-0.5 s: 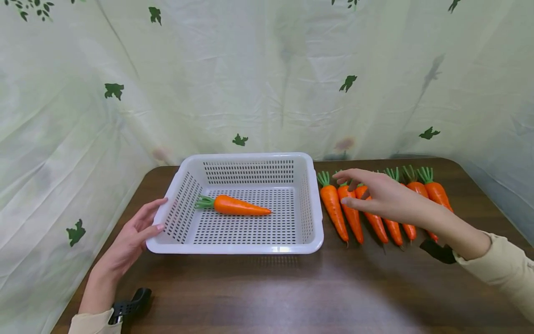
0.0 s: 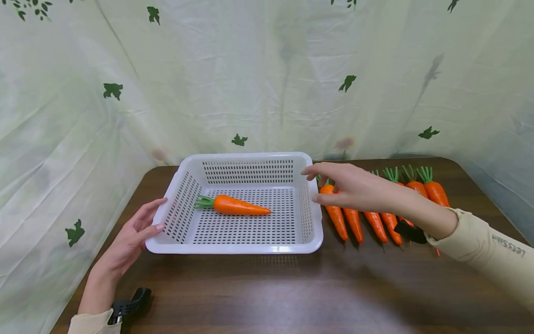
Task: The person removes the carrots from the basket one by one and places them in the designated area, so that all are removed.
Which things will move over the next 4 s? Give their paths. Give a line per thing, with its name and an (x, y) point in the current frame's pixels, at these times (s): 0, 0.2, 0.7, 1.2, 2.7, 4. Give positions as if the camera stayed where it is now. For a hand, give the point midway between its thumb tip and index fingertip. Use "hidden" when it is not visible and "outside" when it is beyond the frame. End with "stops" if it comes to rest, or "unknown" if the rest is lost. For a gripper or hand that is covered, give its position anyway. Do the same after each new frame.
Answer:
orange carrot with green top: (234, 206) (234, 206) (234, 206) (234, 206) (234, 206) (226, 196)
right hand: (301, 187) (288, 183) (255, 171) (227, 168) (212, 199) (209, 193)

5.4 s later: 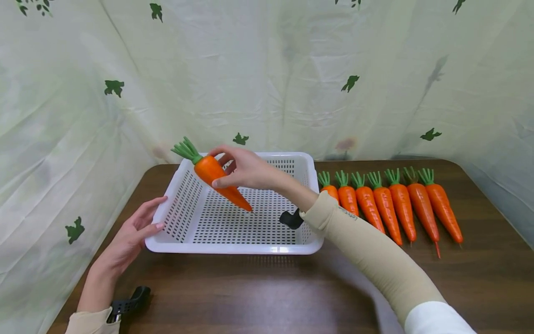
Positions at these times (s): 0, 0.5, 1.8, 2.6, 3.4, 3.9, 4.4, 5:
orange carrot with green top: (219, 179) (225, 173) (277, 167) (320, 173) (368, 182) (397, 187) (420, 187) (443, 191)
right hand: (203, 172) (211, 163) (268, 155) (312, 161) (357, 166) (387, 168) (410, 169) (431, 171)

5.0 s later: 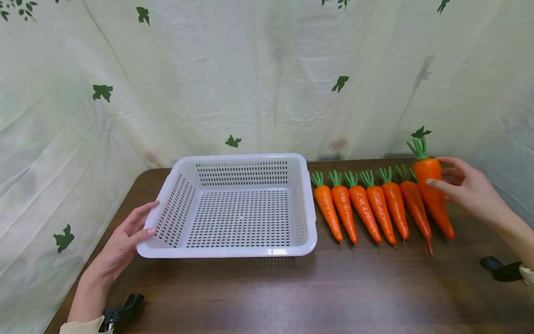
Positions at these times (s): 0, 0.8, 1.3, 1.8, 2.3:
orange carrot with green top: (433, 188) (455, 191) (460, 200) (455, 202) (452, 201)
right hand: (421, 169) (444, 175) (453, 187) (447, 190) (444, 190)

